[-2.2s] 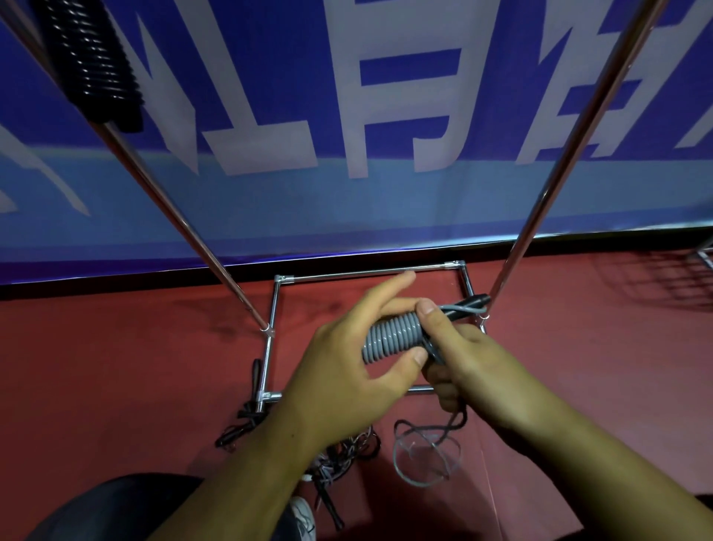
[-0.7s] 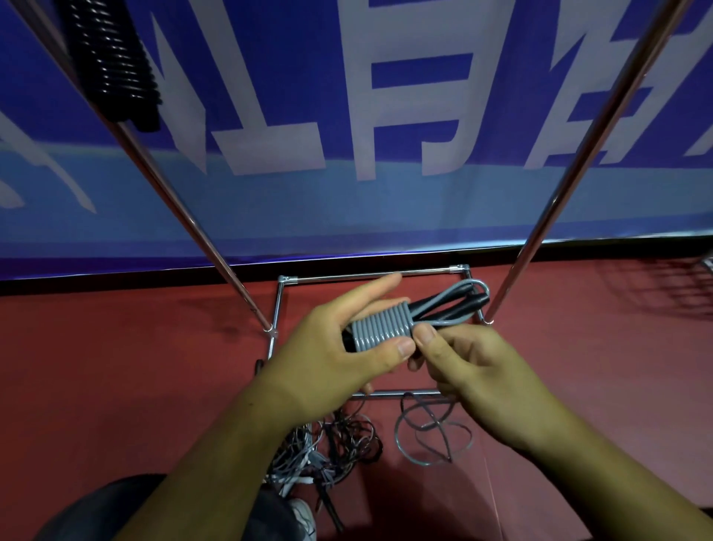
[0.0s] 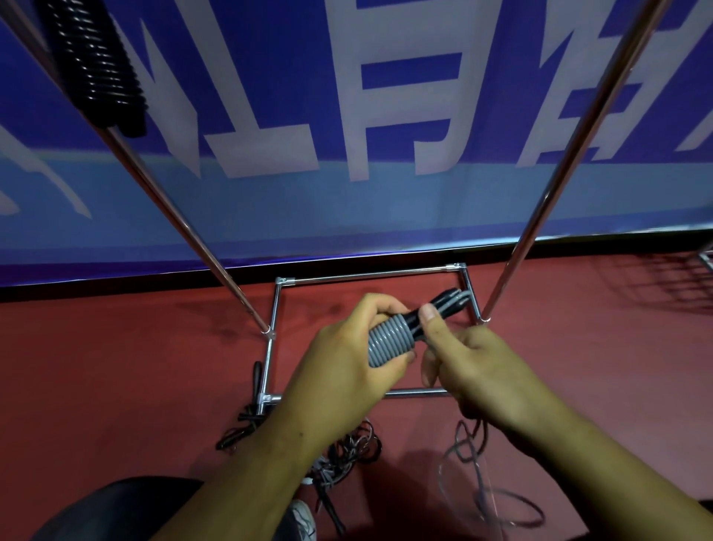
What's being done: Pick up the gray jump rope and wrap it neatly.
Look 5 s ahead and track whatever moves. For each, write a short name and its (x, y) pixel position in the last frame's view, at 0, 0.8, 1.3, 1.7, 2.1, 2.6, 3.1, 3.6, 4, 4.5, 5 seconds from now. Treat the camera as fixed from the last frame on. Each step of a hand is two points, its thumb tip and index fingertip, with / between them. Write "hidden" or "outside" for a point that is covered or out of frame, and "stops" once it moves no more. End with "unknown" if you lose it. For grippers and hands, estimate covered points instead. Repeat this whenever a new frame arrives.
gray jump rope with black handles: (394, 336) (395, 332) (392, 334) (384, 335) (385, 342) (370, 320) (387, 326) (383, 331) (376, 327) (402, 340) (381, 341)
left hand: (413, 358)/(406, 318) (412, 359)/(406, 319) (414, 346)/(417, 295) (403, 353)/(403, 323) (389, 320)/(400, 322) (388, 315)/(393, 301) (416, 323)/(408, 293) (413, 338)/(404, 312) (406, 335)/(393, 309) (418, 362)/(424, 306) (409, 349)/(418, 313)
right hand: (429, 300)/(428, 384) (410, 315)/(437, 384) (411, 319)/(422, 361) (404, 331)/(440, 381) (395, 337)/(409, 383) (410, 330)/(413, 372) (419, 293)/(437, 364) (410, 315)/(436, 370) (411, 332)/(403, 369) (420, 303)/(434, 361) (402, 328)/(430, 376)

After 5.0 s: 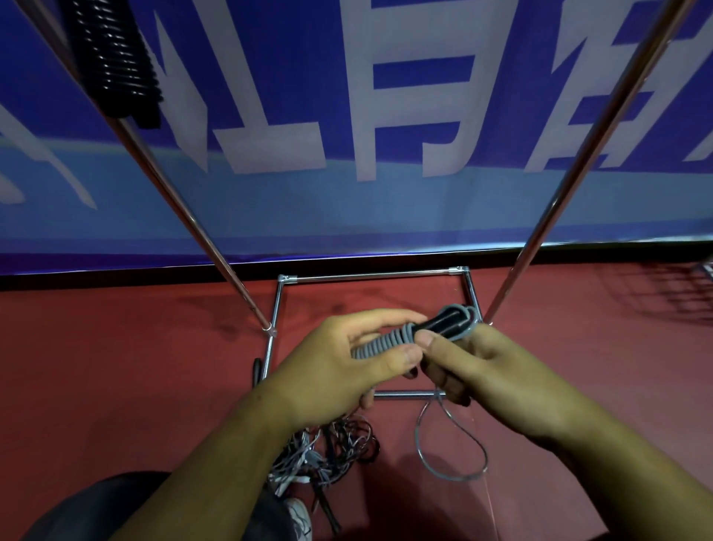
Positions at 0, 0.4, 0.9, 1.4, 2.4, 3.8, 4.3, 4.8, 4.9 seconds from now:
gray jump rope with black handles: (390, 341) (385, 330) (377, 324) (405, 331) (379, 320) (378, 335) (378, 337) (378, 331) (384, 330)
left hand: (418, 350)/(427, 315) (411, 347)/(408, 308) (406, 338)/(398, 300) (416, 347)/(423, 303) (410, 330)/(408, 296) (408, 344)/(415, 326) (409, 331)/(416, 317) (402, 329)/(410, 306) (409, 342)/(413, 301)
right hand: (412, 329)/(440, 378) (417, 324)/(421, 376) (412, 340)/(404, 366) (427, 305)/(462, 372) (410, 325)/(419, 363) (410, 329)/(434, 385) (415, 331)/(402, 370) (417, 330)/(408, 368) (421, 325)/(418, 367)

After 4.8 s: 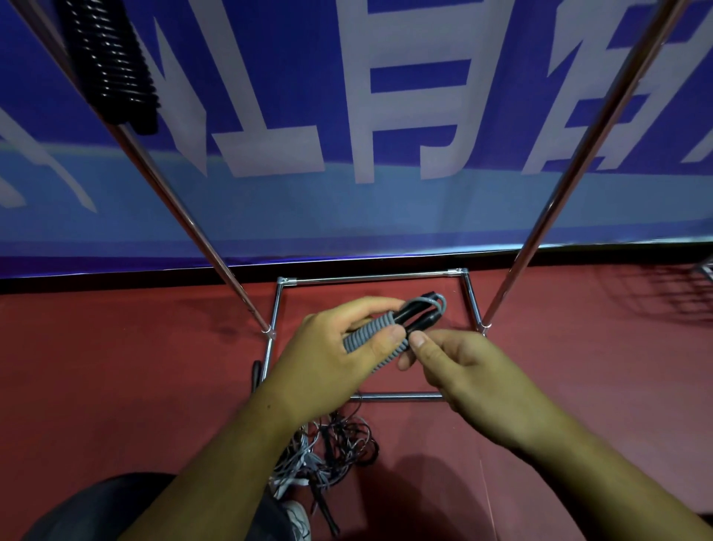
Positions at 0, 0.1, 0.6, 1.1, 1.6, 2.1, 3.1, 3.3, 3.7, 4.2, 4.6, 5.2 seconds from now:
gray jump rope with black handles: (373, 334) (379, 332) (388, 335) (394, 342) (384, 350) (377, 332) (392, 337) (409, 355) (395, 349) (394, 355) (400, 353) (372, 361)
left hand: (397, 331)/(406, 308) (404, 344)/(408, 304) (418, 348)/(411, 312) (419, 354)/(417, 302) (407, 363)/(418, 330) (408, 345)/(399, 296) (413, 347)/(417, 309) (423, 365)/(430, 320) (424, 356)/(428, 301) (425, 369)/(422, 331) (420, 364)/(415, 326) (402, 353)/(420, 326)
right hand: (412, 332)/(404, 370) (416, 327)/(413, 369) (420, 329)/(442, 381) (425, 305)/(432, 370) (406, 328)/(450, 380) (415, 327)/(414, 375) (429, 309)/(431, 369) (432, 299)/(436, 375) (415, 314)/(430, 372) (411, 326)/(436, 393) (416, 313)/(440, 385) (401, 340)/(416, 389)

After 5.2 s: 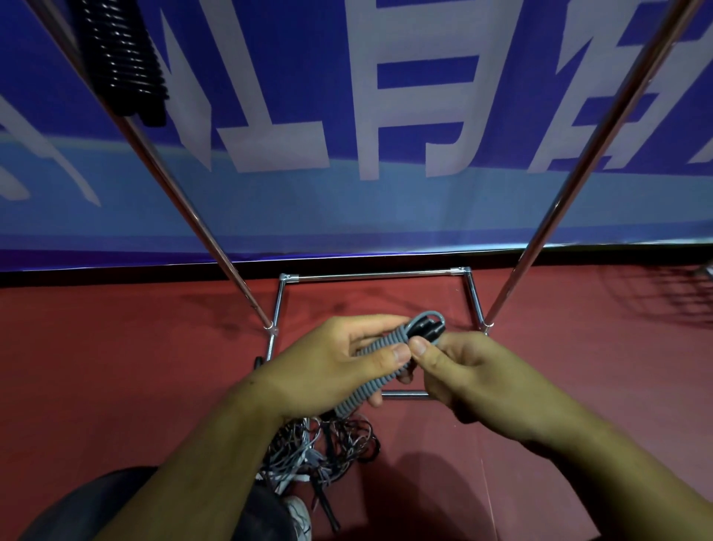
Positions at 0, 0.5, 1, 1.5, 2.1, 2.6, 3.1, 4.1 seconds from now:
gray jump rope with black handles: (379, 357) (399, 354) (410, 346) (383, 386) (381, 360) (380, 336) (380, 370) (373, 365)
left hand: (409, 350)/(428, 322) (432, 365)/(432, 337) (421, 361)/(423, 323) (413, 346)/(433, 334) (406, 338)/(422, 327) (412, 343)/(416, 318) (401, 321)/(408, 324) (401, 321)/(408, 296)
right hand: (409, 336)/(424, 386) (418, 320)/(435, 404) (423, 315)/(442, 378) (404, 364)/(398, 387) (405, 355)/(442, 397) (414, 347)/(428, 386) (420, 338)/(424, 376) (429, 336)/(413, 303)

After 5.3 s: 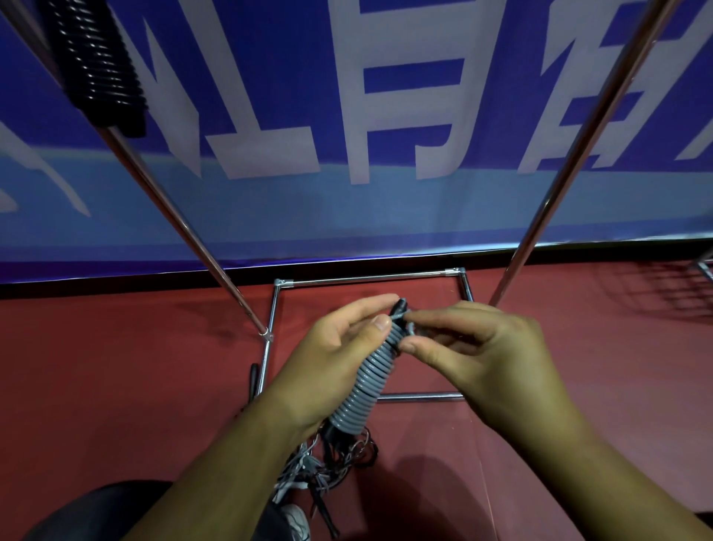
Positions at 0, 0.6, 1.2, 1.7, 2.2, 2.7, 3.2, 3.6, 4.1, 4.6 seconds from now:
gray jump rope with black handles: (369, 377) (375, 384) (377, 388) (375, 387) (375, 388) (362, 375) (368, 383) (369, 390) (354, 399) (355, 413)
left hand: (391, 321)/(402, 299) (399, 332)/(414, 314) (398, 336)/(413, 320) (398, 334)/(410, 309) (399, 337)/(412, 316) (379, 318)/(399, 306) (386, 327)/(405, 312) (392, 335)/(410, 315) (389, 337)/(415, 322) (392, 346)/(429, 337)
right hand: (402, 346)/(402, 313) (404, 356)/(405, 310) (405, 347)/(413, 317) (409, 347)/(429, 336) (409, 341)/(421, 322) (449, 301)/(426, 299) (431, 317)/(411, 291) (431, 328)/(401, 299) (428, 355)/(401, 330) (427, 378)/(410, 370)

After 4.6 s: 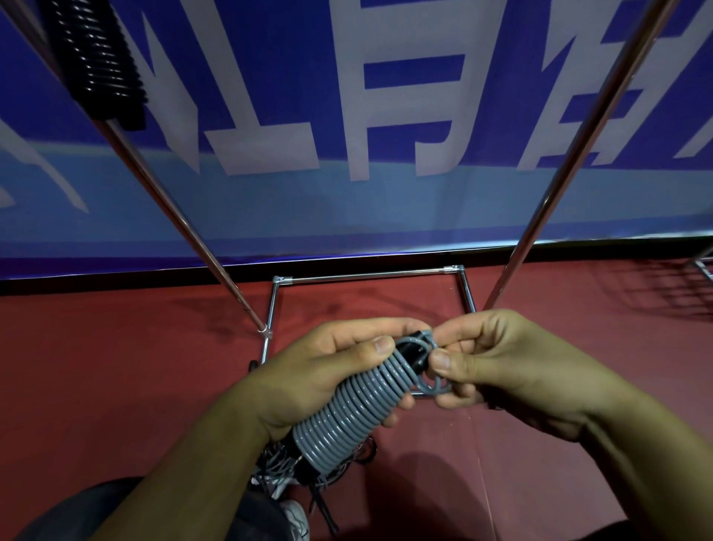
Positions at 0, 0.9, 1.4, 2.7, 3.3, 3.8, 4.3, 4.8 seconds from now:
gray jump rope with black handles: (356, 407) (353, 416) (359, 398) (385, 396) (396, 388) (399, 386) (402, 385) (396, 371)
left hand: (393, 340)/(430, 332) (402, 334)/(417, 330) (404, 330)/(418, 327) (406, 330)/(430, 341) (419, 341)/(442, 345) (417, 325)/(431, 375) (425, 331)/(439, 359) (409, 339)/(425, 314)
right hand: (429, 373)/(411, 364) (437, 349)/(426, 358) (438, 305)/(449, 340) (419, 318)/(409, 320) (443, 292)/(419, 291) (452, 286)/(425, 292) (454, 281)/(430, 286) (426, 267)/(415, 264)

